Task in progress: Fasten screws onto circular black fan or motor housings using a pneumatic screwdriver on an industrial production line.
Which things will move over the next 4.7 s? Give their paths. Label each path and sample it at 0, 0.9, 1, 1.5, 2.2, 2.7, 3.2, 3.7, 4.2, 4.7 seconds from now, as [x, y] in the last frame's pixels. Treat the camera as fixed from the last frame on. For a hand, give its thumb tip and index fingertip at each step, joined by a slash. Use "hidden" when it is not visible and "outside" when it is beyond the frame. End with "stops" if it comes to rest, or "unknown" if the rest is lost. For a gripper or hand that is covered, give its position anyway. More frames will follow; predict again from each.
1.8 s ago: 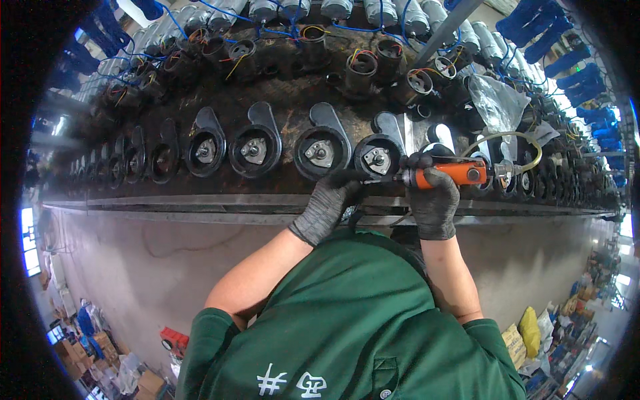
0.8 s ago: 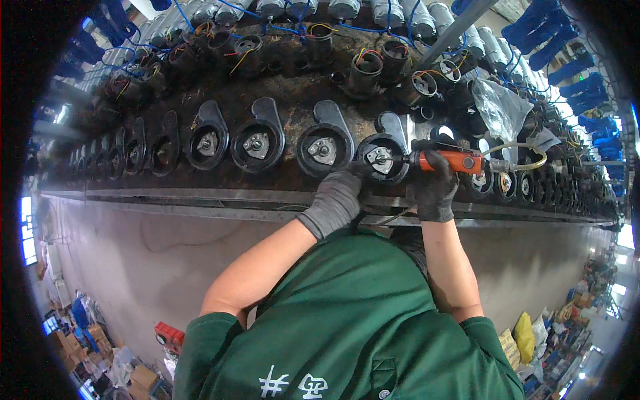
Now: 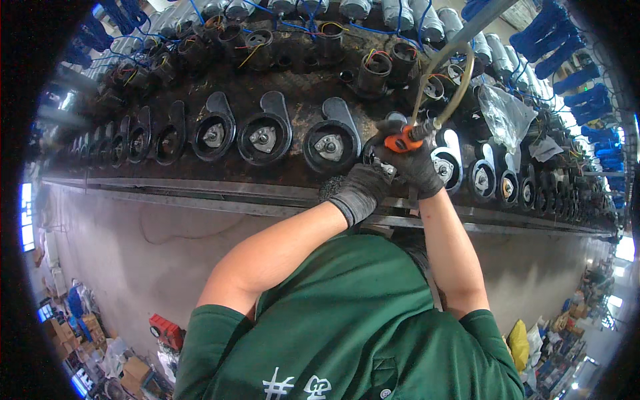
orange pneumatic screwdriver: [402, 142] [401, 143] [402, 144] [400, 134] [416, 141] [438, 144] [431, 139] [430, 137] [431, 131] [446, 168]
left hand: [386, 185]/[383, 180] [384, 184]/[387, 179] [386, 183]/[389, 181] [388, 177]/[383, 173] [396, 183]/[390, 174] [384, 180]/[383, 173] [383, 176]/[382, 169] [381, 178]/[386, 164] [380, 181]/[379, 175] [373, 182]/[378, 174]
right hand: [378, 153]/[383, 129] [375, 152]/[387, 131] [374, 152]/[388, 130] [373, 146]/[386, 127] [391, 145]/[399, 123] [421, 140]/[431, 125] [410, 146]/[413, 126] [406, 141]/[414, 122] [404, 137]/[413, 118] [421, 167]/[430, 147]

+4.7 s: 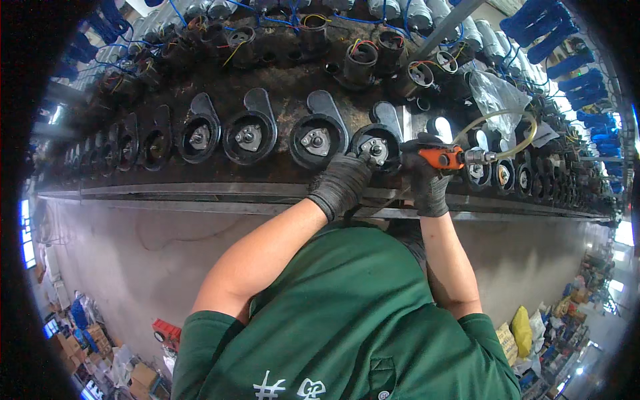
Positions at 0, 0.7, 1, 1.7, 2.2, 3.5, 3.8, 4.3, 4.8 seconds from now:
orange pneumatic screwdriver: [437, 157] [405, 157] [411, 153] [415, 148] [462, 190] [461, 213] [456, 216] [455, 213] [448, 213]
left hand: [362, 175]/[368, 166] [364, 174]/[365, 165] [363, 170]/[364, 164] [364, 172]/[366, 166] [377, 190]/[376, 172] [396, 231]/[397, 216] [376, 224]/[382, 219] [330, 197]/[332, 182] [366, 231]/[378, 220]
right hand: [410, 157]/[419, 136] [382, 178]/[382, 153] [388, 159]/[392, 141] [390, 154]/[396, 135] [470, 187]/[471, 169] [477, 212]/[474, 199] [476, 216]/[468, 195] [474, 212]/[466, 186] [457, 212]/[449, 190]

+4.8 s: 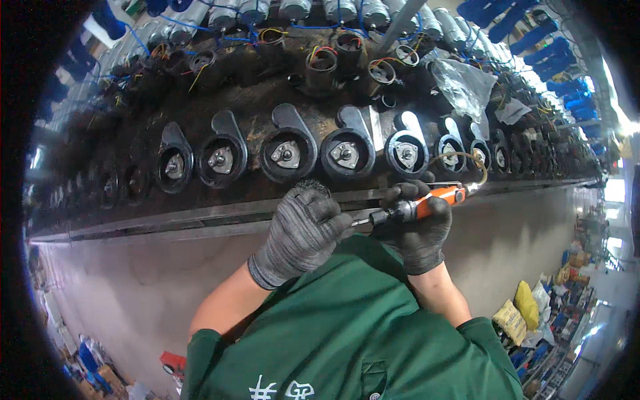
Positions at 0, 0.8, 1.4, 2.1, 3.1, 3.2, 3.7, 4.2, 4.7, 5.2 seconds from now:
orange pneumatic screwdriver: [425, 206] [431, 221] [439, 218] [458, 198] [468, 189] [470, 190] [480, 194] [485, 201] [485, 197] [483, 188]
left hand: [345, 235]/[354, 222] [313, 202]/[317, 188] [308, 197]/[312, 190] [363, 207]/[360, 194] [398, 198]/[395, 194] [397, 197]/[393, 194] [403, 185]/[404, 180] [408, 158]/[397, 143] [397, 158]/[403, 138] [397, 159]/[400, 143]
right hand: [433, 204]/[423, 183] [422, 225]/[429, 198] [440, 218]/[443, 196] [458, 200]/[453, 174] [466, 192]/[459, 165] [469, 195]/[464, 167] [479, 192]/[477, 174] [480, 199]/[480, 179] [481, 196]/[480, 176] [479, 187]/[480, 168]

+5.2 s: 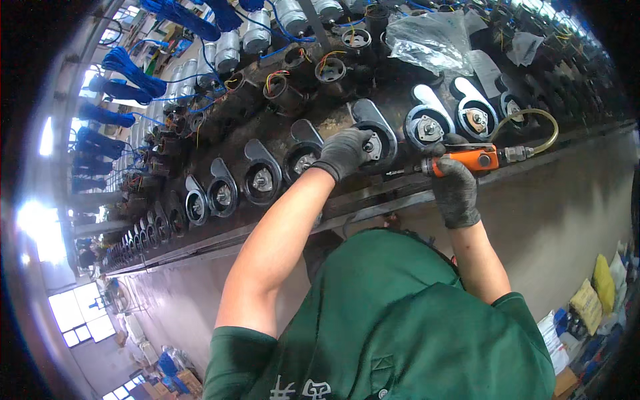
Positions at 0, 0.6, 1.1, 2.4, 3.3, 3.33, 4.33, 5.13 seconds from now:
orange pneumatic screwdriver: [458, 162] [448, 140] [435, 133] [394, 128] [435, 141] [434, 146] [418, 165] [410, 132]
left hand: [368, 153]/[371, 134] [370, 155]/[367, 140] [372, 154]/[369, 140] [384, 150]/[382, 126] [350, 191]/[354, 180] [352, 191]/[356, 182] [352, 192]/[358, 191] [357, 194]/[349, 180]
right hand: [446, 162]/[450, 135] [433, 142]/[432, 118] [411, 141]/[410, 124] [374, 150]/[376, 125] [415, 148]/[413, 116] [416, 151]/[413, 119] [404, 171]/[402, 138] [395, 133]/[396, 118]

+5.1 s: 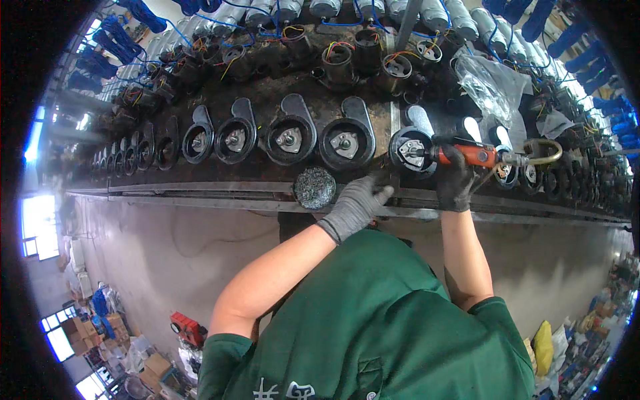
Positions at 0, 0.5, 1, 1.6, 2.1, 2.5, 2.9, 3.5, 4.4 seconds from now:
orange pneumatic screwdriver: [461, 155] [436, 134] [425, 129] [454, 129] [485, 183] [487, 191] [487, 195] [490, 193] [485, 179]
left hand: [391, 190]/[382, 173] [414, 171]/[405, 162] [411, 178]/[405, 173] [388, 176]/[395, 165] [397, 181]/[402, 165] [400, 185]/[404, 181] [408, 200]/[413, 191] [409, 197]/[413, 191] [405, 190]/[406, 178]
right hand: [449, 151]/[453, 138] [411, 143]/[419, 123] [399, 142]/[406, 123] [419, 136]/[428, 111] [479, 180]/[482, 155] [477, 189]/[479, 164] [480, 195]/[483, 168] [480, 194]/[483, 165] [476, 178]/[478, 156]

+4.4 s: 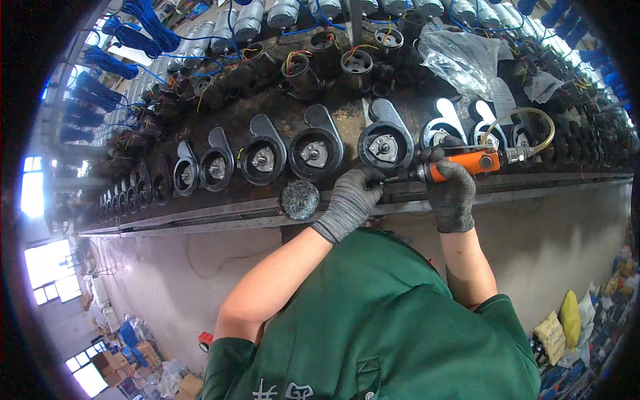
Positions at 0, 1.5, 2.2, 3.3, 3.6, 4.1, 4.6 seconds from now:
orange pneumatic screwdriver: [458, 165] [450, 132] [408, 110] [413, 105] [407, 110] [409, 106] [402, 103]
left hand: [380, 189]/[380, 177] [381, 168]/[383, 155] [390, 161]/[390, 149] [378, 136]/[369, 124] [381, 130]/[367, 123] [380, 133]/[367, 126] [373, 138]/[369, 132]
right hand: [445, 166]/[446, 141] [422, 131]/[434, 109] [383, 128]/[386, 103] [386, 123]/[390, 99] [385, 123]/[390, 101] [385, 124]/[389, 101] [380, 120]/[382, 101]

